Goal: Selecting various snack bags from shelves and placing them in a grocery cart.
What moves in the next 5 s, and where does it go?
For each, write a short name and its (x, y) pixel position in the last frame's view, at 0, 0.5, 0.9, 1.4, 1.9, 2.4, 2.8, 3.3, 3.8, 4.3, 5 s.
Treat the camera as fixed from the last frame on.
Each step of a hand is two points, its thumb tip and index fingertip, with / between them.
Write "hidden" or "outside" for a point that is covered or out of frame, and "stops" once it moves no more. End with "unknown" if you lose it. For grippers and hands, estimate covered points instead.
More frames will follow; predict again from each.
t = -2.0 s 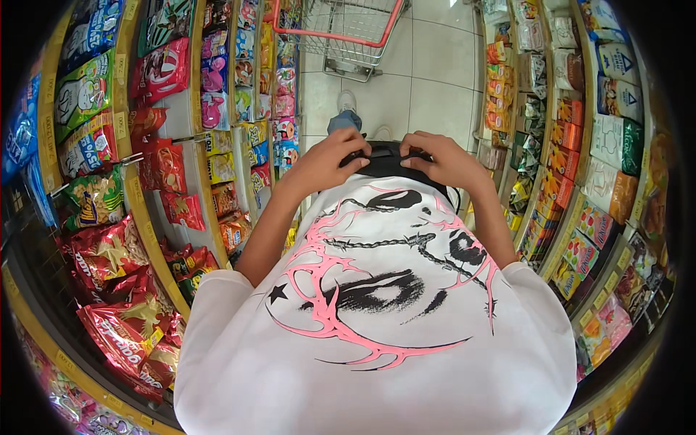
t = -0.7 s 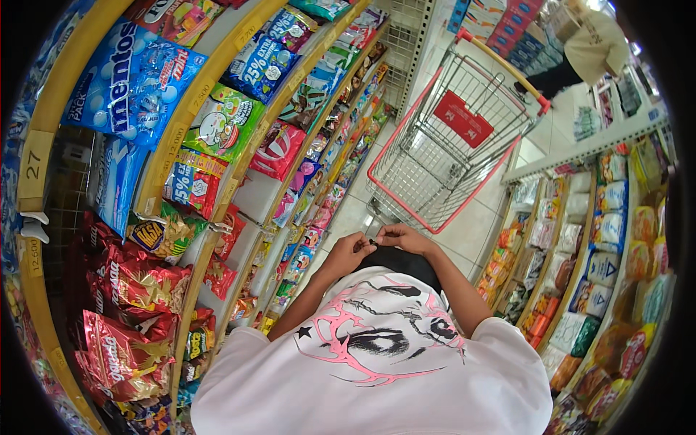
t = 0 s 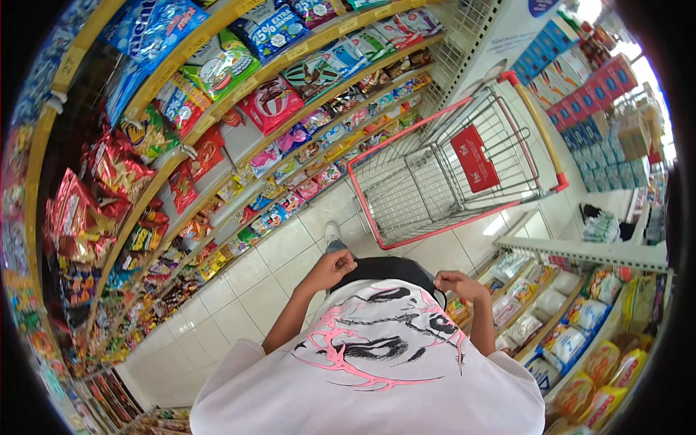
purple and white MintZ candy bag: (421, 23) (421, 23) (421, 23) (421, 23) (421, 23) (421, 23) (419, 31) (441, 17) (455, 96) (445, 154) (400, 187)
left hand: (355, 264)/(350, 265) (363, 291)/(352, 293) (343, 296)/(332, 299) (327, 301)/(320, 308) (345, 224)/(347, 231) (367, 301)/(371, 305) (377, 302)/(379, 303) (371, 252)/(373, 252) (429, 106)/(425, 105) (412, 161)/(406, 154) (347, 311)/(350, 314)
right hand: (437, 281)/(438, 285) (448, 285)/(440, 271) (441, 287)/(440, 280) (436, 280)/(438, 283) (426, 148)/(432, 158) (438, 31)/(440, 31) (427, 29)/(433, 31) (443, 19)/(448, 17) (471, 118)/(469, 102) (472, 163)/(465, 151) (408, 193)/(406, 183)

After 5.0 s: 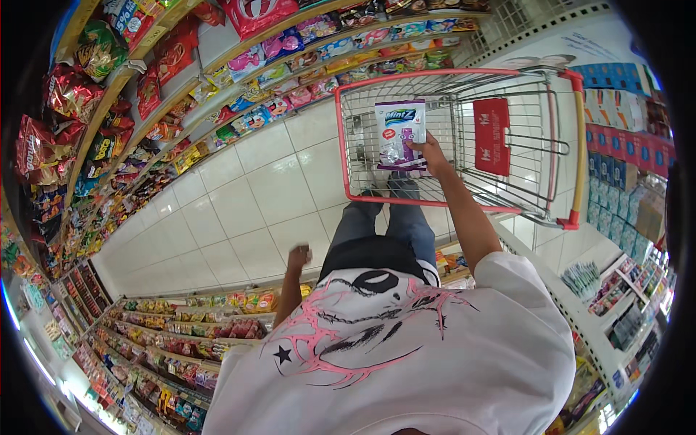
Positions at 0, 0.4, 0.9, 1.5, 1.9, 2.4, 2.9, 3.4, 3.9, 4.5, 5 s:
purple and white MintZ candy bag: (401, 135) (376, 131) stops
red and white MintZ candy bag: outside outside outside outside outside outside outside outside outside (504, 22) (539, 104)
left hand: (307, 240)/(309, 243) (324, 300)/(325, 303) (329, 297)/(332, 298) (325, 289)/(328, 291) (325, 283)/(328, 284) (330, 225)/(333, 234) (338, 176)/(343, 177) (345, 254)/(347, 254) (348, 257)/(350, 255) (389, 123)/(387, 119) (475, 132)/(466, 104)
right hand: (409, 144)/(411, 130) (381, 137)/(382, 130) (375, 136)/(382, 131) (375, 140)/(393, 124) (377, 142)/(395, 124) (429, 146)/(433, 154) (501, 76)/(496, 73) outside outside (502, 56)/(496, 35) (536, 133)/(528, 105)

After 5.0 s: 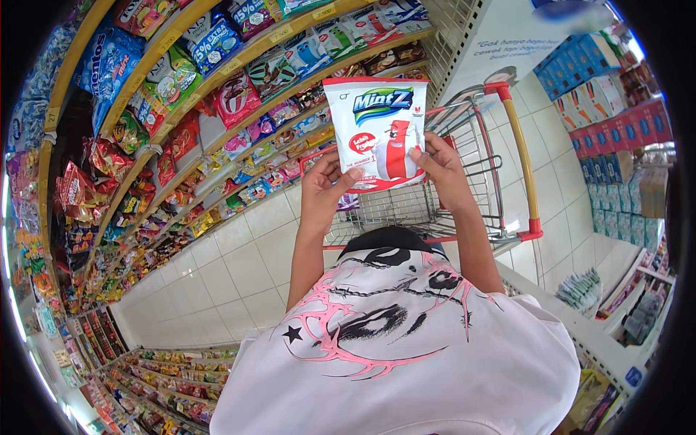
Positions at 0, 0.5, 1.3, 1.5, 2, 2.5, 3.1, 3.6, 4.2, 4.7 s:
red and white MintZ candy bag: (377, 133) (318, 179) (276, 205) (315, 202) (341, 194) (337, 190) stops
left hand: (357, 173)/(351, 153) (313, 199)/(317, 181) (293, 214)/(299, 202) (293, 218)/(300, 212) (313, 339)/(312, 337) (311, 341)/(313, 341) (307, 330)/(311, 331) (310, 315)/(312, 315) (314, 294)/(319, 296) (340, 325)/(344, 325)
right hand: (413, 155)/(409, 134) (379, 178)/(379, 158) (347, 197)/(350, 182) (363, 199)/(365, 191) (363, 199)/(364, 194) (355, 197)/(362, 194) (355, 203)/(359, 194) (360, 198)/(360, 197) (366, 53)/(378, 46) (346, 37)/(362, 35)

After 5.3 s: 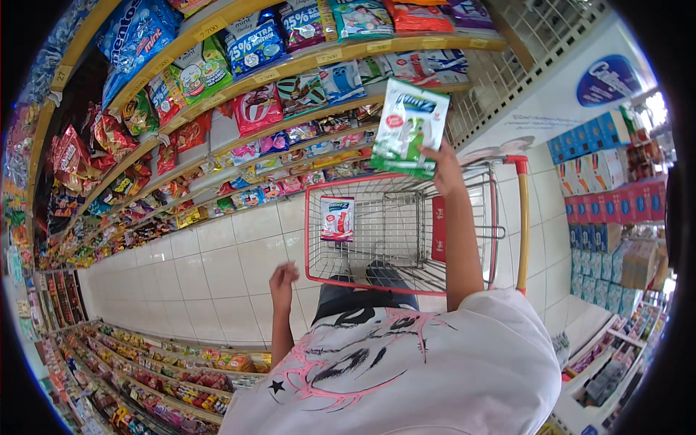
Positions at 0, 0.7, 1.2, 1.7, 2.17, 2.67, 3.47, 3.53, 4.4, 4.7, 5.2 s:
green and white MintZ candy bag: (410, 128) (309, 247) (287, 255) (294, 249) (375, 230) (381, 232) (364, 224) (370, 222) (365, 213) stops
blue and white MintZ candy bag: (343, 83) (343, 83) (343, 83) (343, 83) (343, 83) (343, 83) (343, 83) (343, 83) (343, 83) (343, 83) (358, 81)
left hand: (290, 269)/(294, 265) (276, 254)/(285, 245) (260, 264)/(267, 258) (266, 260)/(270, 254) (272, 256)/(276, 255) (288, 377)/(289, 377) (310, 361)/(313, 363) (311, 358)/(314, 361) (321, 344)/(326, 345) (321, 354)/(329, 354) (309, 341)/(314, 339)
right hand: (420, 148)/(423, 132) (344, 262)/(345, 241) (322, 275)/(323, 251) (327, 268)/(330, 244) (397, 235)/(399, 226) (392, 234)/(395, 228) (375, 226)/(383, 219) (377, 224)/(387, 216) (357, 144)/(354, 143) (347, 84)/(363, 80) (366, 79)/(375, 73)

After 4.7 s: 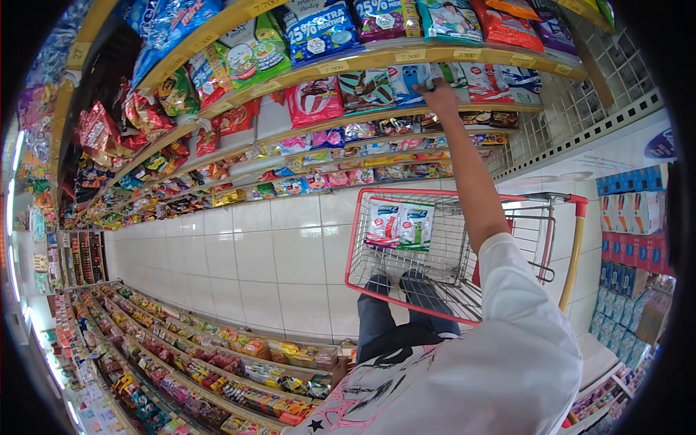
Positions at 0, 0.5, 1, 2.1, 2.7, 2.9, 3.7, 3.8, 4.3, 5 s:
blue and white MintZ candy bag: (413, 84) (433, 86) (435, 221) (359, 287) (363, 283) (381, 277) (425, 243) (420, 240) (419, 229) (415, 227)
left hand: (342, 358)/(350, 358) (333, 343)/(339, 341) (331, 253)/(343, 244) (323, 290)/(328, 275) (323, 287)/(331, 273) (323, 280)/(333, 269) (317, 337)/(319, 335) (321, 353)/(322, 352) (327, 359)/(330, 362) (334, 351)/(338, 351)
right hand: (418, 86)/(434, 83) (441, 85)/(450, 79) (449, 253)/(466, 204) (395, 308)/(403, 282) (395, 309)/(404, 284) (406, 304)/(416, 279) (431, 248)/(433, 242) (430, 247)/(432, 242) (427, 232)/(433, 228) (415, 207)/(412, 209)

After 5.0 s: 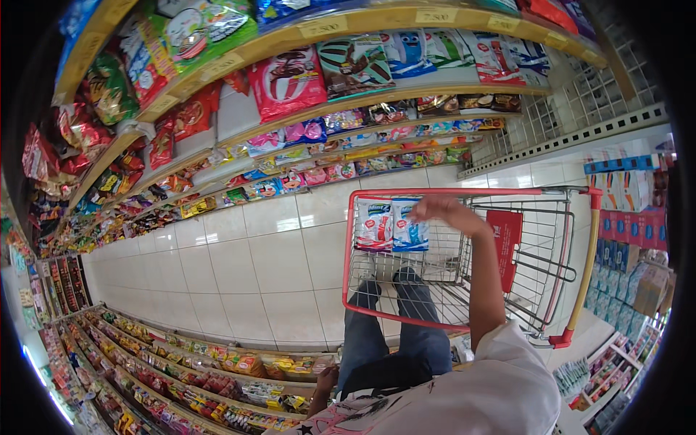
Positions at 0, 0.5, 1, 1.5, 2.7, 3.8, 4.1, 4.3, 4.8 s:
teal Blaster candy bag: (356, 66) (355, 69) (375, 78) (396, 197) (315, 385) (419, 325) (461, 276) (444, 255) (412, 227)
left hand: (334, 368)/(338, 367) (340, 371)/(342, 367) (317, 345)/(321, 342) (302, 259)/(320, 246) (281, 354)/(297, 338) (328, 295)/(334, 286) (329, 284)/(330, 280) (331, 299)/(329, 292) (343, 372)/(343, 370)
right hand: (422, 210)/(416, 212) (366, 63)/(387, 58) (386, 73)/(405, 64) (414, 201)/(415, 174) (392, 352)/(380, 337) (441, 312)/(449, 292) (465, 274)/(469, 263) (448, 259)/(452, 249) (418, 232)/(420, 226)

